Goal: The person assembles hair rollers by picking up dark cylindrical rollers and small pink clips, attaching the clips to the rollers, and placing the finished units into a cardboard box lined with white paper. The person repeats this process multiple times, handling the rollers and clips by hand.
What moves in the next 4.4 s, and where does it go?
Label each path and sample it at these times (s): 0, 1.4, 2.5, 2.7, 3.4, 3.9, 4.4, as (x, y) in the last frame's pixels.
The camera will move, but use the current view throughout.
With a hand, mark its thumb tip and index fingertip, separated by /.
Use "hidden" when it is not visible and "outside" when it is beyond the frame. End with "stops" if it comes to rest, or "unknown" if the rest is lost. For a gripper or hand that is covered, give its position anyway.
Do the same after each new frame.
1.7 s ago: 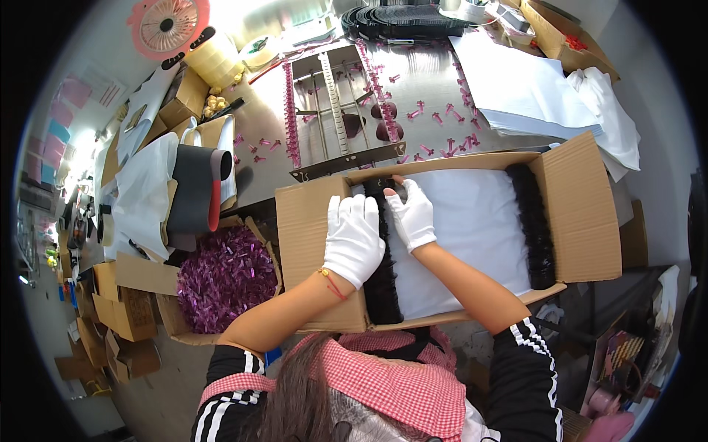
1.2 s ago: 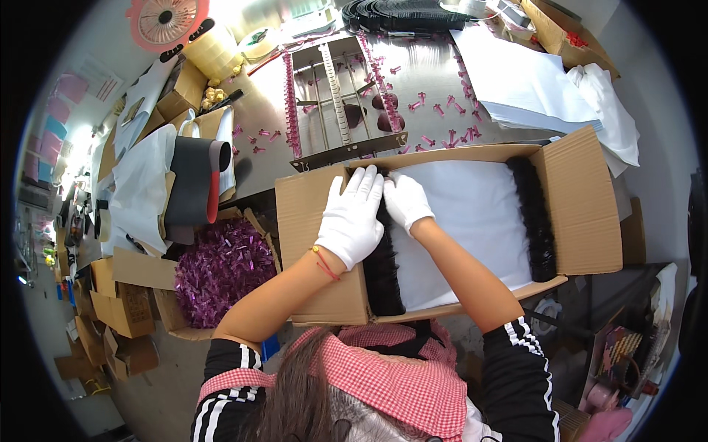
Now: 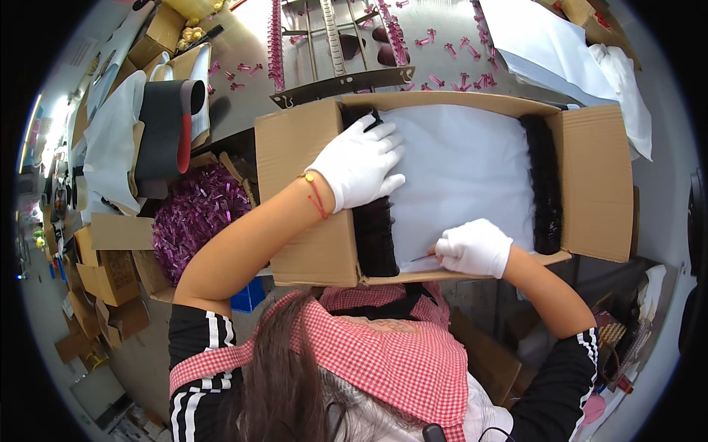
empty metal rack: (334, 42) outside (142, 235) (170, 223) (100, 239) (130, 230) (237, 164)
thin metal locking rods: (331, 27) outside (148, 228) (173, 219) (600, 77) hidden hidden
dark purple lens: (424, 257) (409, 240) stops
left hand: (397, 175)/(398, 149) (269, 126)/(207, 87) (138, 258)/(107, 227) (153, 259)/(123, 225) (106, 278)/(97, 221) (102, 257)/(105, 212) (175, 219)/(135, 105)
right hand: (445, 258)/(439, 255) outside (324, 11)/(319, 32) (196, 93)/(207, 112) (658, 135)/(655, 134) (638, 155)/(640, 157) (513, 102)/outside

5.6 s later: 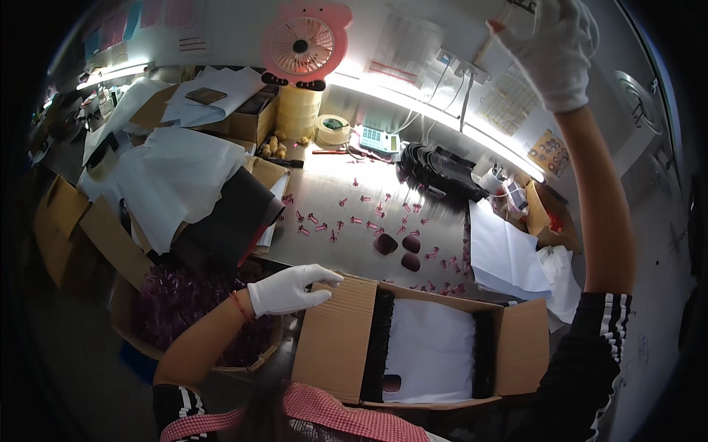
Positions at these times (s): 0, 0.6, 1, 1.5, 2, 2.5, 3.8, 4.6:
dark purple lens: (385, 243) (397, 251) (389, 244) (377, 234) (373, 250) (368, 253) (362, 294) (366, 281)
dark purple lens: (410, 262) (416, 265) (423, 246) (417, 234) (384, 242) (369, 252) (363, 294) (367, 281)
left hand: (333, 295)/(344, 280) (389, 261)/(400, 241) (399, 251)/(404, 245) (366, 210)/(388, 217) (357, 217)/(386, 225) (352, 219)/(383, 235) (364, 259)/(384, 284) (344, 250)/(367, 253)
right hand: (496, 36)/outside (415, 274)/(423, 267) (430, 246)/(432, 244) (421, 237)/(420, 227) (390, 251)/(396, 241) (402, 259)/(408, 248) (399, 313)/(398, 306) (385, 273)/(395, 276)

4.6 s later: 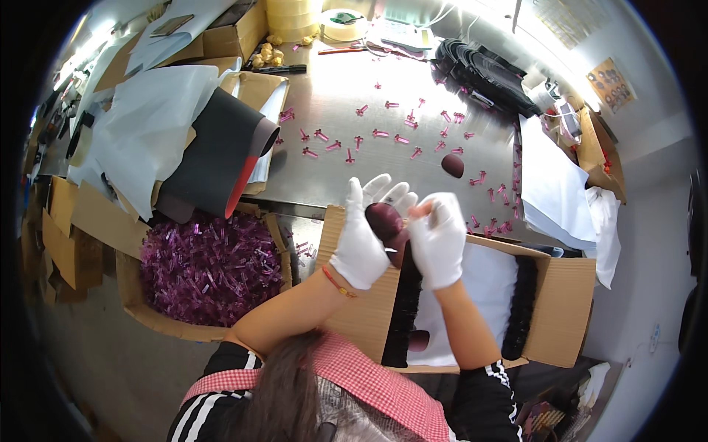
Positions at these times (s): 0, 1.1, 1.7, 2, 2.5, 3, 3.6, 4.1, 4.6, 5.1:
dark purple lens: (383, 221) (401, 277) (421, 352) (409, 339) (428, 347) (461, 348) (457, 344) (473, 333) (457, 349) (426, 356)
dark purple lens: (384, 221) (394, 270) (409, 338) (396, 325) (415, 335) (445, 335) (443, 334) (456, 320) (442, 341) (412, 349)
dark purple lens: (452, 165) (428, 293) hidden hidden hidden hidden hidden hidden hidden hidden
dark purple lens: (418, 340) (418, 340) (416, 339) (415, 338) (438, 364) (456, 352) (448, 338) (461, 324) (446, 343) (415, 351)
left hand: (350, 181)/(384, 180) (378, 225)/(410, 250) (424, 286)/(440, 325) (407, 286)/(415, 316) (435, 298)/(441, 328) (451, 299)/(466, 320) (449, 307)/(455, 306) (470, 310)/(466, 309) (442, 334)/(446, 326) (404, 357)/(400, 352)
right hand: (408, 208)/(421, 213) (426, 300)/(430, 274) (434, 340)/(435, 308) (416, 345)/(423, 327) (436, 363)/(445, 350) (435, 360)/(457, 344) (459, 336)/(470, 329) (448, 346)/(465, 332) (446, 345)/(445, 340) (416, 359)/(410, 351)

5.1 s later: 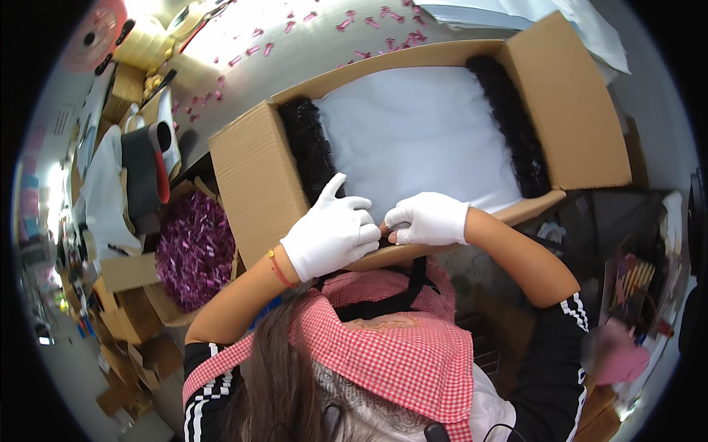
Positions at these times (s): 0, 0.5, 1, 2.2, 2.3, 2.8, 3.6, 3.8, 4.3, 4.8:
metal rack with rows of lenses: hidden hidden hidden (525, 426) (589, 323) outside (239, 21) (242, 25) (256, 28) (249, 30)
left hand: (369, 242)/(362, 238) (383, 232)/(379, 229) (369, 196)/(371, 174) (540, 390)/(616, 372) unknown
right hand: (394, 240)/(388, 233) (391, 219)/(400, 215) (406, 372)/(409, 377) (516, 413)/(526, 423) (526, 357)/(535, 373) unknown

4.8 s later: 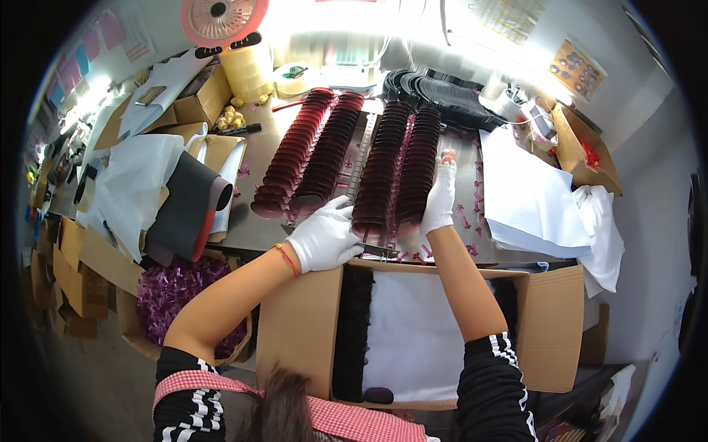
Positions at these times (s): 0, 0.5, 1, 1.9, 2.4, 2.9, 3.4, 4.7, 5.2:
metal rack with rows of lenses: (354, 168) (338, 166) stops
stack of dark purple lenses: (418, 166) (413, 162) (404, 174) (404, 170) (408, 175) (408, 167) (405, 177) (408, 194) (408, 217)
left hand: (362, 252)/(352, 244) (345, 251)/(349, 243) (346, 251)/(344, 244) (358, 178)/(398, 180) (380, 234)/(406, 211) (400, 242)/(376, 197) (401, 237)/(374, 183) (403, 234)/(373, 176) (401, 232)/(371, 172)
right hand: (439, 160)/(447, 151) (427, 142)/(449, 134) (395, 122)/(429, 109) (411, 90)/(437, 85) (380, 101)/(371, 93) (404, 101)/(399, 104) (398, 114)/(392, 120) (393, 174)/(390, 173) (395, 201)/(391, 197)

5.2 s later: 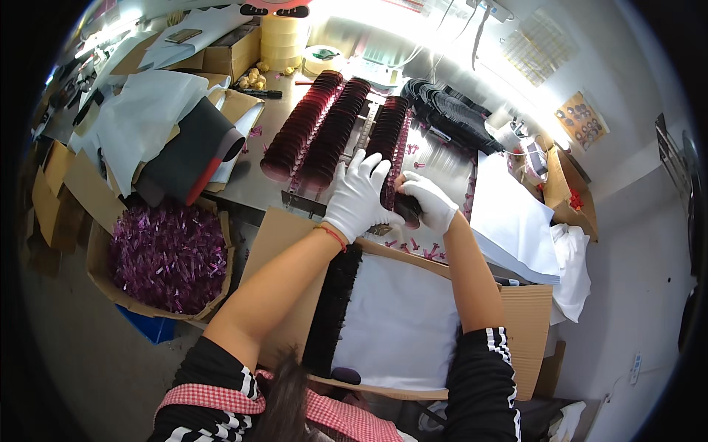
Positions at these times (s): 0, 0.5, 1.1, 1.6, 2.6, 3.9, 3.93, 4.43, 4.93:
stack of dark purple lenses: (407, 208) (422, 231) (361, 275) (408, 294) (438, 377) hidden hidden hidden hidden
dark purple lens: hidden (409, 189) (406, 188) (425, 290) hidden hidden hidden hidden hidden
left hand: (397, 221)/(383, 160) (400, 239)/(393, 195) (362, 265)/(369, 249) (408, 284)/(420, 257) (420, 373)/(439, 367) (320, 196)/(310, 191) (321, 195)/(311, 192) (322, 200)/(332, 191) (324, 189)/(324, 187)
right hand: (399, 190)/(395, 186) (415, 234)/(417, 209) (407, 192)/(412, 184) (429, 276)/(441, 264) (444, 384)/(447, 374) (360, 138)/(357, 138) (360, 138)/(356, 138) (355, 109)/(378, 114) (344, 93)/(381, 100)

